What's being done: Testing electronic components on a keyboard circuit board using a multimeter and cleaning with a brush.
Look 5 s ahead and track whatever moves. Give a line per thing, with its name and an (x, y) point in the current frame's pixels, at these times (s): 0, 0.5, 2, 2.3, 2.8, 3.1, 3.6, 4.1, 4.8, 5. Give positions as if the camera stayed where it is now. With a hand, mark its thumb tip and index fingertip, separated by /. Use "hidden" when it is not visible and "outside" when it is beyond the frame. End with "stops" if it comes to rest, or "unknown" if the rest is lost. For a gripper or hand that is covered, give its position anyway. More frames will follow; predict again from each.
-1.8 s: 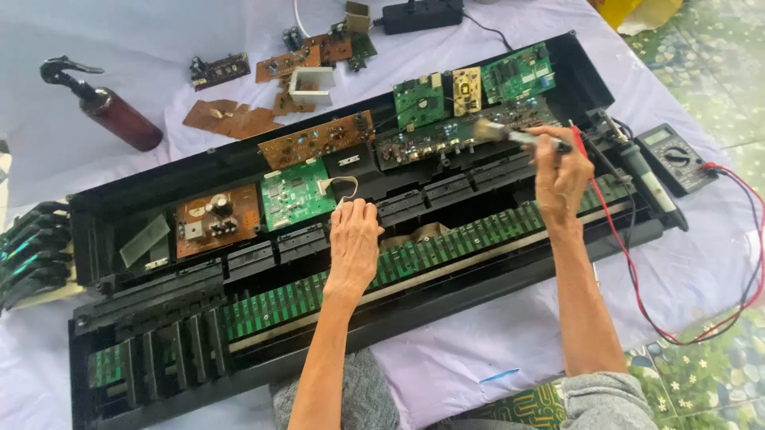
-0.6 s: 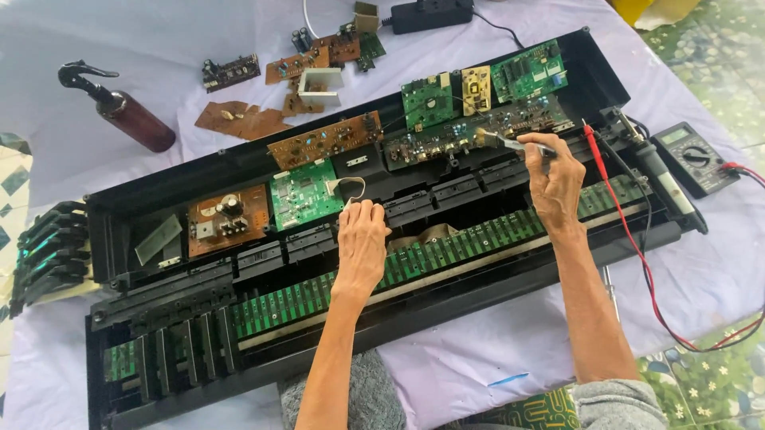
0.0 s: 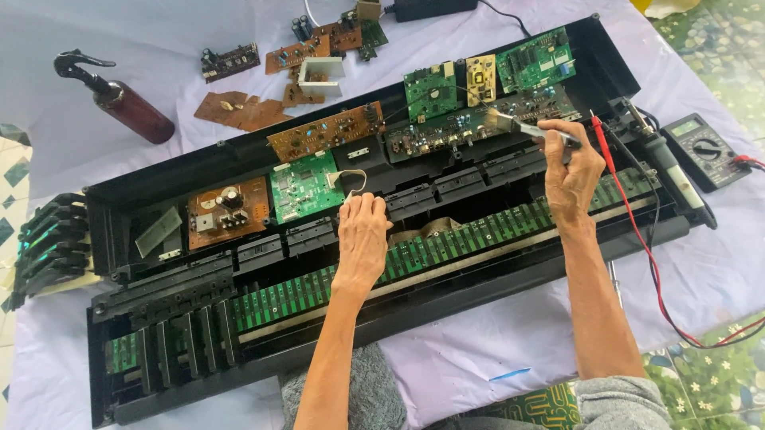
small paintbrush with black handle: (532, 130) (531, 136) (486, 142) (491, 145) (505, 141) (563, 146) (503, 163) (509, 147) (453, 108) (560, 116)
right hand: (557, 129)/(541, 126) (560, 127)/(544, 130) (497, 149)/(491, 141) (501, 151)/(496, 144) (518, 140)/(515, 139) (594, 118)/(577, 135) (508, 147)/(512, 154) (520, 126)/(517, 139) (439, 117)/(441, 111) (565, 121)/(566, 110)

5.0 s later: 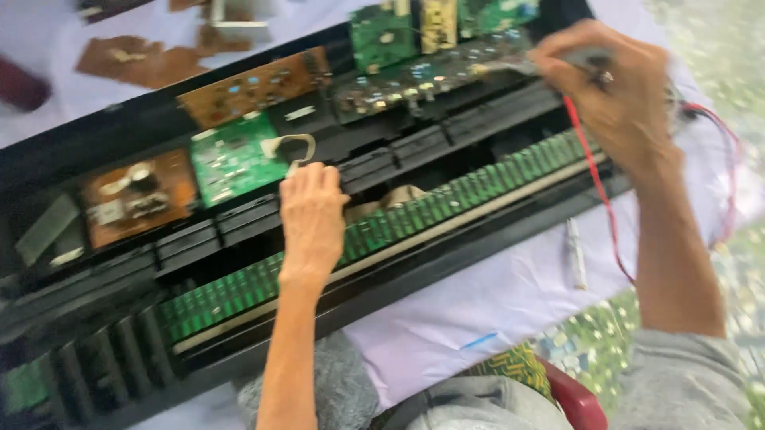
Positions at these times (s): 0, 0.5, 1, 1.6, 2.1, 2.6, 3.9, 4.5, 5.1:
small paintbrush with black handle: (540, 64) outside (753, 199) (752, 193) stops
slim clear screwdriver: (577, 249) (577, 249) (577, 249) (577, 249) (586, 245) (579, 262) (689, 201) (697, 193) (697, 193)
red multimeter probe: (573, 116) (573, 116) (573, 116) (573, 116) (573, 116) (573, 116) (573, 116) (565, 91) (549, 94)
black multimeter probe: (587, 99) (587, 99) (587, 99) (587, 99) (587, 99) (587, 99) (587, 99) (575, 99) (559, 93)
right hand: (543, 71)/(545, 56) (710, 229)/(717, 214) (670, 227)/(679, 206) (689, 238)/(677, 212) (590, 273)/(589, 256) (567, 281)/(572, 266) (666, 200)/(699, 180) (579, 115)/(599, 95) (551, 116)/(564, 104)

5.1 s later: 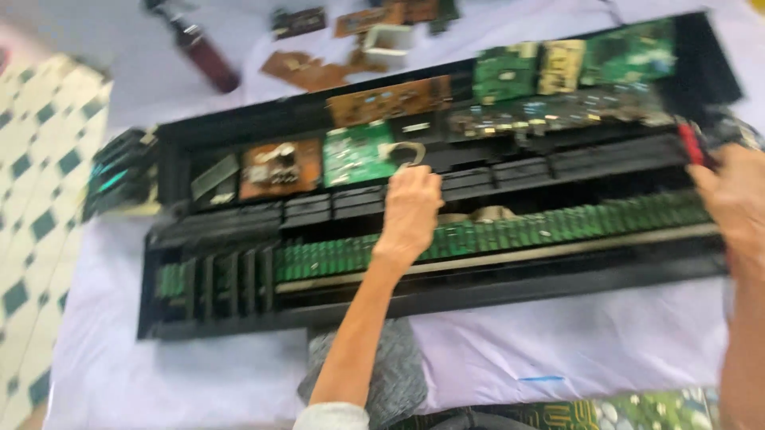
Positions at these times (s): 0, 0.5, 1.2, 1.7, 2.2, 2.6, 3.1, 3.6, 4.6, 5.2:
red multimeter probe: (692, 146) (601, 140) (439, 162) (420, 164) (376, 149) (363, 145) (353, 148) (378, 152) stops
black multimeter probe: (708, 148) (617, 153) (454, 161) (493, 124) (566, 190) (651, 141) (548, 158) (630, 183) outside hidden
left hand: (441, 207)/(436, 189) (433, 198)/(436, 191) (462, 175)/(451, 160) (426, 156)/(431, 157) (367, 146)/(379, 141) (369, 150)/(366, 135) (364, 154)/(360, 133) (389, 166)/(390, 144) (402, 162)/(401, 151) (395, 158)/(395, 149)
right hand: (690, 170)/(710, 160) (601, 166)/(603, 160) (453, 188)/(456, 181) (495, 161)/(498, 142) (588, 219)/(575, 220) (661, 165)/(649, 155) (576, 182)/(574, 165) (541, 234)/(506, 207) (752, 238)/(690, 233) outside

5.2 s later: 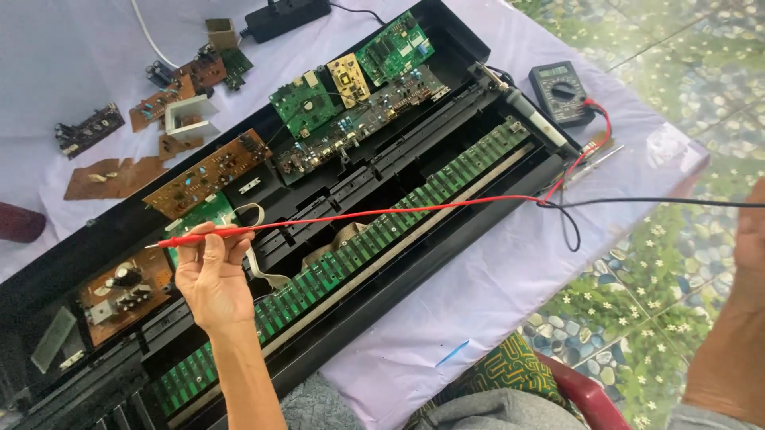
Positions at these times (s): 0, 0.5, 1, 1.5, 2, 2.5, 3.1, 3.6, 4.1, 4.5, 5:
red multimeter probe: (200, 238) (189, 242) (215, 221) (262, 219) (251, 220) (196, 233) (255, 199) (267, 191) (281, 185) stops
black multimeter probe: hidden hidden hidden (339, 141) (333, 145) (308, 141) (319, 143) (320, 145) (327, 152) (335, 149) (335, 149)
left hand: (208, 237)/(207, 228) (196, 238)/(195, 230) (222, 225)/(218, 201) (267, 245)/(260, 228) (250, 244)/(249, 236) (205, 256)/(198, 246) (246, 221)/(248, 208) (258, 207)/(258, 202) (270, 202)/(270, 199) (264, 197)/(266, 192) (267, 196)/(268, 193)

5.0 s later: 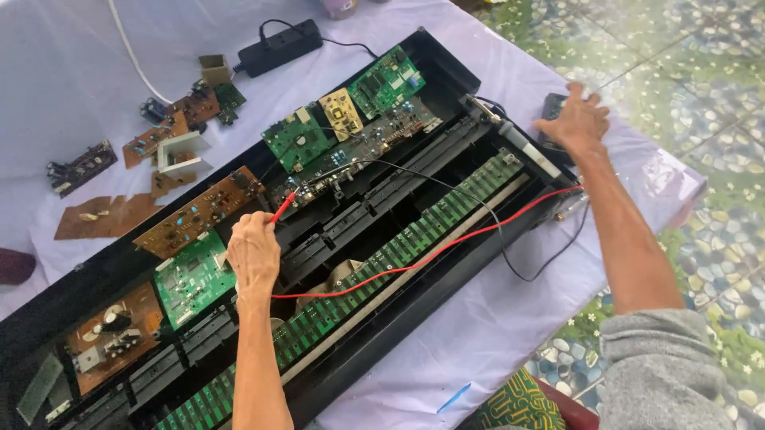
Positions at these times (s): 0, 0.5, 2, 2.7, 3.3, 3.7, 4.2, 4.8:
black multimeter probe: (338, 172) (338, 172) (338, 172) (337, 182) (341, 161) (347, 151) (343, 153) (320, 176)
black digital multimeter: (557, 121) (485, 138) (466, 173) (444, 188) stops
right hand: (538, 124)/(571, 86) (477, 162)/(475, 113) (447, 189)/(467, 133) (352, 179)/(349, 172) (341, 170)/(330, 164) (328, 181)/(316, 157) (337, 137)/(333, 146) (311, 164)/(308, 170)

